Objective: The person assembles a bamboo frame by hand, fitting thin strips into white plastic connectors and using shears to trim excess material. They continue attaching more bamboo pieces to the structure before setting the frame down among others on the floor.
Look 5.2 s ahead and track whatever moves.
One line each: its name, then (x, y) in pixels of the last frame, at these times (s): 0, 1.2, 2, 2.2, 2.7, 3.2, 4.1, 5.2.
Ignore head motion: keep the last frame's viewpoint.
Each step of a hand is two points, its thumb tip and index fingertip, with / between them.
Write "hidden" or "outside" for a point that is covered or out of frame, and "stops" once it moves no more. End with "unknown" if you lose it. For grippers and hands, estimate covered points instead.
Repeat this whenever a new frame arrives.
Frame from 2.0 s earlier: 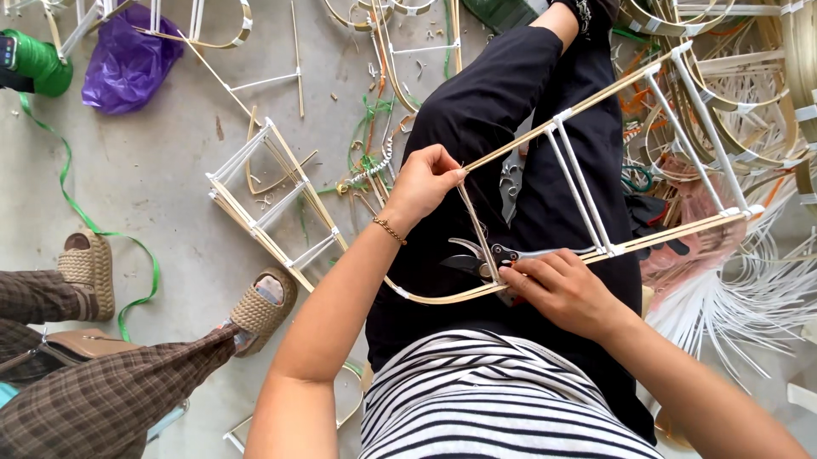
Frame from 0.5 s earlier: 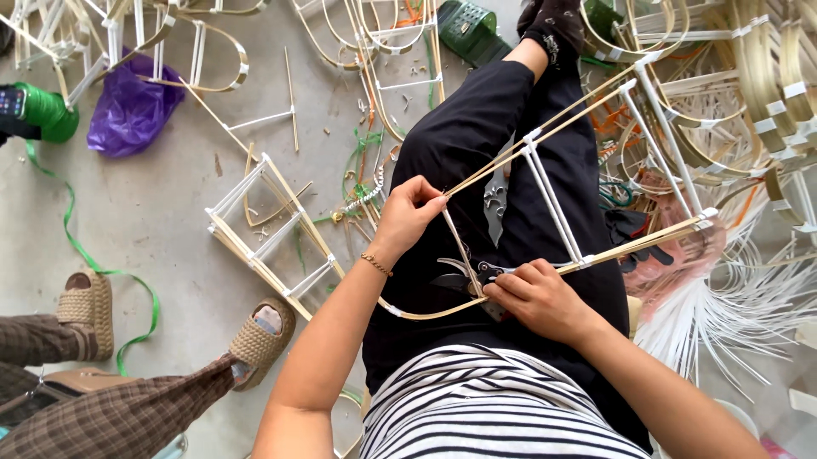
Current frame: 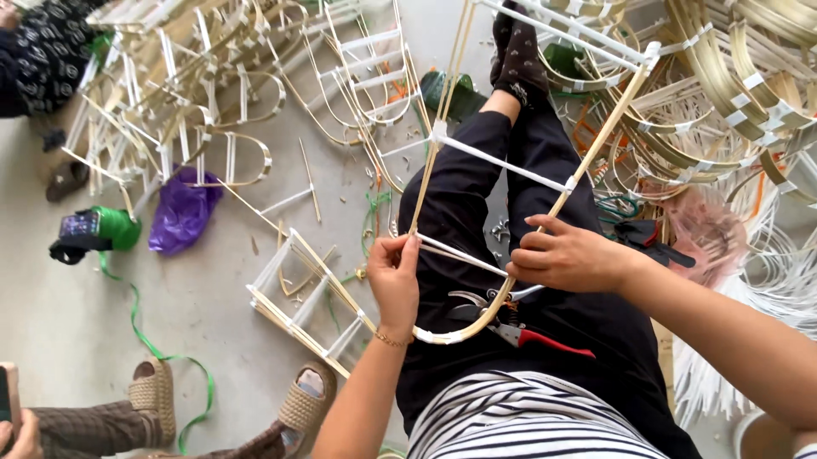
U-shaped bamboo frame with white rungs: (511, 166) (482, 207) (339, 235) (357, 246) (356, 230) stops
U-shaped bamboo frame with white rungs: (370, 57) (370, 57) (370, 57) (370, 57) (370, 57) (380, 71) (230, 294) (259, 312)
short bamboo strip with frayed end: (462, 255) (529, 243) (569, 234) (581, 222) hidden hidden (577, 169) (587, 179)
left hand: (414, 238)/(412, 244) (400, 297)/(388, 282) (353, 298)/(351, 300) (385, 260)/(364, 253) (424, 152)/(408, 130) (410, 155)/(410, 158) (324, 344)/(326, 342) (376, 363)/(367, 362)
right hand: (533, 273)/(510, 266) (548, 271)/(536, 255) (588, 258)/(578, 247) (604, 246)/(596, 240) unknown

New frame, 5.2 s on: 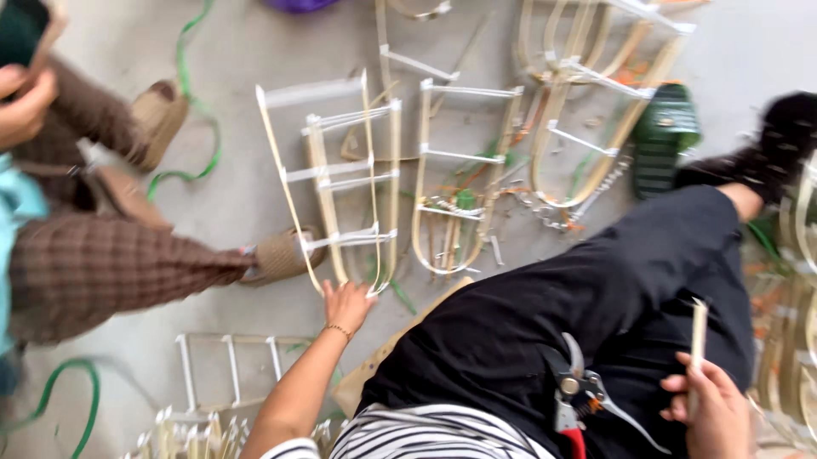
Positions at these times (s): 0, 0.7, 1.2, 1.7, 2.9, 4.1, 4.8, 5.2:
U-shaped bamboo frame with white rungs: (327, 176) (389, 194) stops
U-shaped bamboo frame with white rungs: (606, 96) (601, 111) (767, 156) (755, 390) (800, 394) outside outside outside
short bamboo strip with frayed end: (697, 351) (674, 370) (441, 342) (533, 446) (711, 331) (563, 355) (680, 331) (666, 329)
left hand: (373, 296)/(365, 286) (548, 198)/(521, 188) (601, 250)/(583, 246) (538, 345)/(519, 316) (752, 382)/(811, 380) (728, 285)/(779, 278) (706, 298)/(752, 295) (702, 293)/(750, 290)
right hand: (695, 371)/(681, 359) (685, 399)/(660, 394) (524, 398)/(527, 388) outside/(622, 458) (709, 361)/(714, 350) (573, 399)/(570, 375) (665, 324)/(660, 322) (653, 320)/(647, 324)

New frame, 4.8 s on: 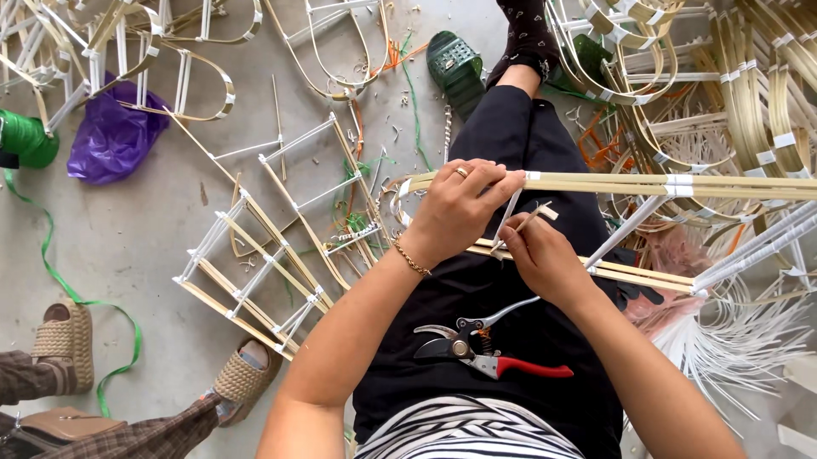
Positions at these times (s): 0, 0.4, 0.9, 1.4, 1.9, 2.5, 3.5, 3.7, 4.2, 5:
U-shaped bamboo frame with white rungs: (606, 227) (605, 225) (611, 227) (618, 225) (625, 223) (604, 108) (597, 147) (597, 146) (589, 144) (589, 145)
short bamboo strip with frayed end: (521, 227) (513, 232) (510, 227) (513, 213) (504, 210) (725, 244) (532, 249) (529, 247) (522, 248) (521, 248)
left hand: (499, 198)/(519, 175) (496, 195)/(518, 172) (496, 197)/(520, 178) (515, 220)/(517, 206) (511, 213)/(519, 188) (460, 164)/(462, 154) (488, 253)/(494, 226) stops
right hand: (505, 231)/(507, 229) (496, 234)/(501, 237) (497, 232)/(502, 236) (501, 237)/(507, 242) (498, 233)/(503, 234) (683, 232)/(654, 226) (556, 261)/(537, 238) (552, 260)/(533, 240) (543, 260)/(527, 236) (538, 264)/(522, 239)

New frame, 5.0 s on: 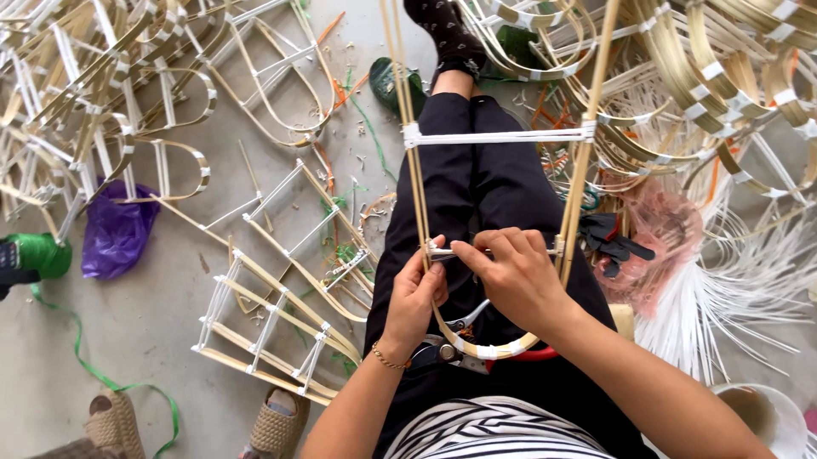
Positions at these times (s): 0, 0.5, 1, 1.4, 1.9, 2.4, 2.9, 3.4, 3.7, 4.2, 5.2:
U-shaped bamboo frame with white rungs: (498, 143) (502, 149) (499, 147) (487, 145) (547, 175) (567, 247) (553, 246) (515, 153) (520, 173) (520, 193) (515, 228)
short bamboo strip with frayed end: (460, 252) (459, 254) (458, 255) (456, 255) (483, 241) (486, 267) (478, 299) (688, 268) (636, 229) (674, 243) (670, 258)
left hand: (439, 265)/(446, 239) (440, 267)/(445, 238) (439, 266)/(445, 239) (431, 266)/(439, 239) (408, 223)/(417, 191) (435, 232)/(450, 200) (426, 237)/(441, 202) (374, 197)/(382, 156) (393, 244)/(392, 207) (406, 275)/(396, 242) (382, 249)/(416, 215)
right hand: (481, 263)/(456, 244) (487, 265)/(458, 248) (486, 265)/(457, 247) (477, 264)/(454, 244) (496, 261)/(482, 243) (488, 238)/(482, 212) (475, 252)/(466, 233) (646, 236)/(621, 230) (602, 220)/(581, 187) (619, 240)/(587, 210) (620, 250)/(580, 210)

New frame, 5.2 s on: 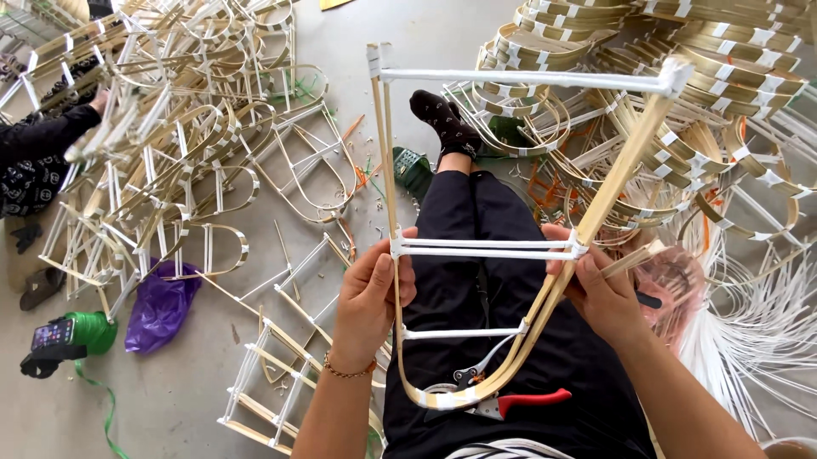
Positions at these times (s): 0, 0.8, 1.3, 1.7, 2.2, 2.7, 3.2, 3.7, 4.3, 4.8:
U-shaped bamboo frame with white rungs: (492, 242) (481, 253) (482, 257) (484, 261) (484, 268) (482, 271) (479, 260) (485, 265) (486, 263) (462, 254)
short bamboo strip with frayed end: (628, 261) (616, 278) (612, 280) (614, 285) (616, 302) (617, 320) (597, 279) (604, 283) (599, 277) (583, 271)
left hand: (384, 258)/(411, 234) (382, 267)/(395, 237) (383, 266)/(400, 241) (385, 266)/(405, 243) (382, 267)/(404, 243) (378, 268)/(407, 249) (386, 270)/(410, 257) (394, 283)/(410, 261) (402, 272)/(415, 252) (380, 260)/(402, 262)
right hand: (584, 257)/(551, 232) (574, 283)/(545, 245) (574, 291)/(543, 252) (572, 298)/(546, 257) (558, 322)/(547, 268) (557, 338)/(547, 277) (547, 296)/(597, 218) (553, 286)/(596, 217) (555, 280)/(588, 223) (549, 294)/(537, 266)

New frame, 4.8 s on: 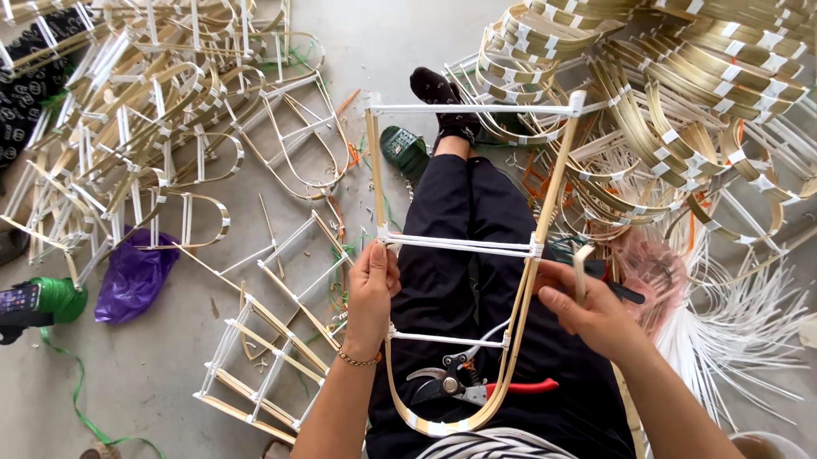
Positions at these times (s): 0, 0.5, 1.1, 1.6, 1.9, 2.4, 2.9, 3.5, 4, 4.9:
U-shaped bamboo frame with white rungs: (462, 246) (449, 249) (529, 210) (539, 205) (537, 210) (534, 231) (537, 227) (572, 297) (569, 362) (554, 353)
short bamboo strip with frayed end: (581, 270) (563, 271) (583, 277) (566, 297) (529, 320) (499, 318) (492, 313) (525, 394) (521, 272) (468, 235)
left hand: (377, 246)/(399, 250) (363, 252)/(389, 245) (418, 241)/(420, 214) (418, 252)/(412, 228) (409, 231)/(416, 218) (432, 222)/(441, 214) (441, 222)/(444, 215) (437, 268)/(451, 252) (458, 355)/(465, 324) (455, 331)/(468, 301)
right hand: (546, 291)/(535, 262) (526, 294)/(520, 270) (552, 284)/(540, 281) (551, 281)/(536, 278) (515, 334)/(513, 324) (495, 309)/(493, 294) (487, 300)/(493, 292) (517, 383)/(506, 363) (518, 295)/(508, 284) (480, 255)/(484, 236)

